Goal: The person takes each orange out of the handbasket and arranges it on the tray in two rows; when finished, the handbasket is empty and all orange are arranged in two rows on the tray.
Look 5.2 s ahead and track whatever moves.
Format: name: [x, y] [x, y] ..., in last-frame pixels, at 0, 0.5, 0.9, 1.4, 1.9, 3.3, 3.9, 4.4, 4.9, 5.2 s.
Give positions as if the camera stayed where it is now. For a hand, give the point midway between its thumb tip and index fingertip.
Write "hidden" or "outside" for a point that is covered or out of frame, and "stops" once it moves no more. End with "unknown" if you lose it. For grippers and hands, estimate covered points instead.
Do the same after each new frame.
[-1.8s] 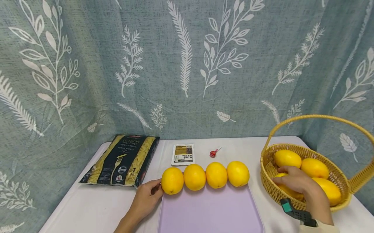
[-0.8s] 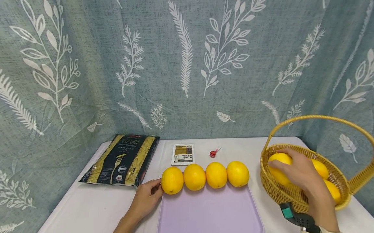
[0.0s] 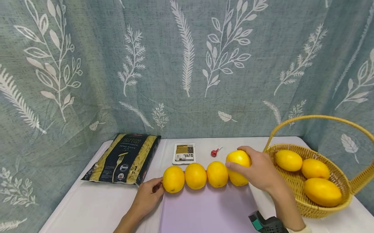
orange: [238, 165] [212, 177] [194, 191] [182, 203] [176, 208] [172, 211] stops
right hand: [223, 154] [197, 167] [182, 179] [171, 191] [167, 198] [172, 195] [198, 181] [226, 159] [257, 149] [265, 146]

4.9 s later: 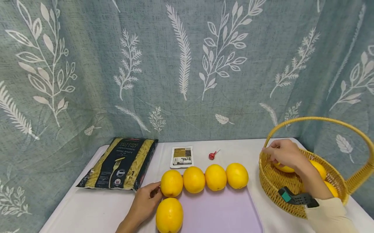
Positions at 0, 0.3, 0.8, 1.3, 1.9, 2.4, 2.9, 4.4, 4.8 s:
orange: [285, 163] [285, 163] [286, 162] [285, 162] [285, 160] [287, 158] [283, 159] [230, 184] [215, 195]
right hand: [254, 151] [263, 148] [270, 155] [267, 157] [268, 156] [269, 153] [266, 154] [217, 175] [205, 184]

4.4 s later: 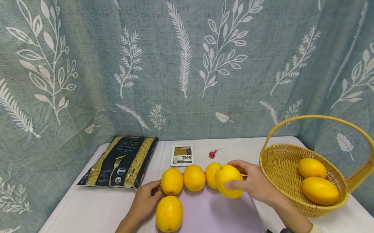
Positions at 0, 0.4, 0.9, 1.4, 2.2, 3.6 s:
orange: [230, 181] [215, 192] [206, 205] [202, 212] [196, 212] [195, 207]
right hand: [217, 173] [205, 181] [197, 192] [192, 200] [188, 199] [217, 171]

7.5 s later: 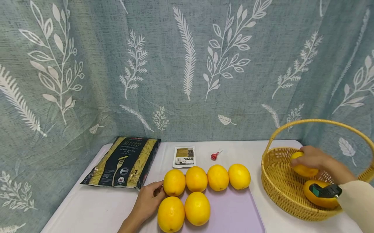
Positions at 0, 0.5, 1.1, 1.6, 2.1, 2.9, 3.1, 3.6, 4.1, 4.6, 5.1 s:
orange: hidden [296, 162] [278, 164] [264, 173] [252, 181] [234, 197] [231, 202] [222, 206] stops

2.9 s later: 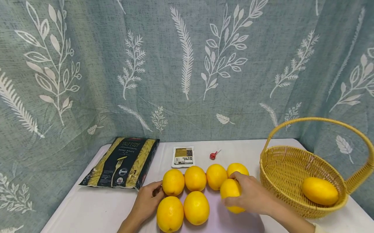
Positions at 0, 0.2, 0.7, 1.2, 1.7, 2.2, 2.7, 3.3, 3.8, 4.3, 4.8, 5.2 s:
orange: [233, 195] [230, 200] [222, 205] stops
orange: [320, 192] [320, 192] [320, 192] [320, 192] [320, 192] [320, 192] [320, 192] [320, 192] [320, 192] [319, 191] [317, 191] [308, 184]
right hand: [218, 188] [215, 192] [208, 196] [209, 195] [218, 187] [240, 176] [263, 167] [278, 171] [287, 177] unknown

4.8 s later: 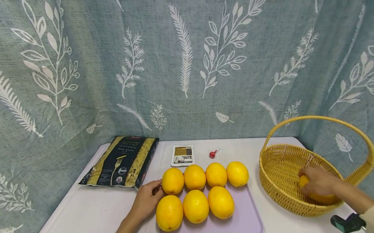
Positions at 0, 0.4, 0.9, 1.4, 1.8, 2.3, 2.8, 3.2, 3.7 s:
orange: [316, 189] [307, 182] [292, 178] [276, 181] [264, 187] [253, 195] [247, 200] [247, 200] [247, 197]
right hand: [289, 181] [281, 173] [269, 168] [255, 170] [243, 173] [234, 180] [231, 185] stops

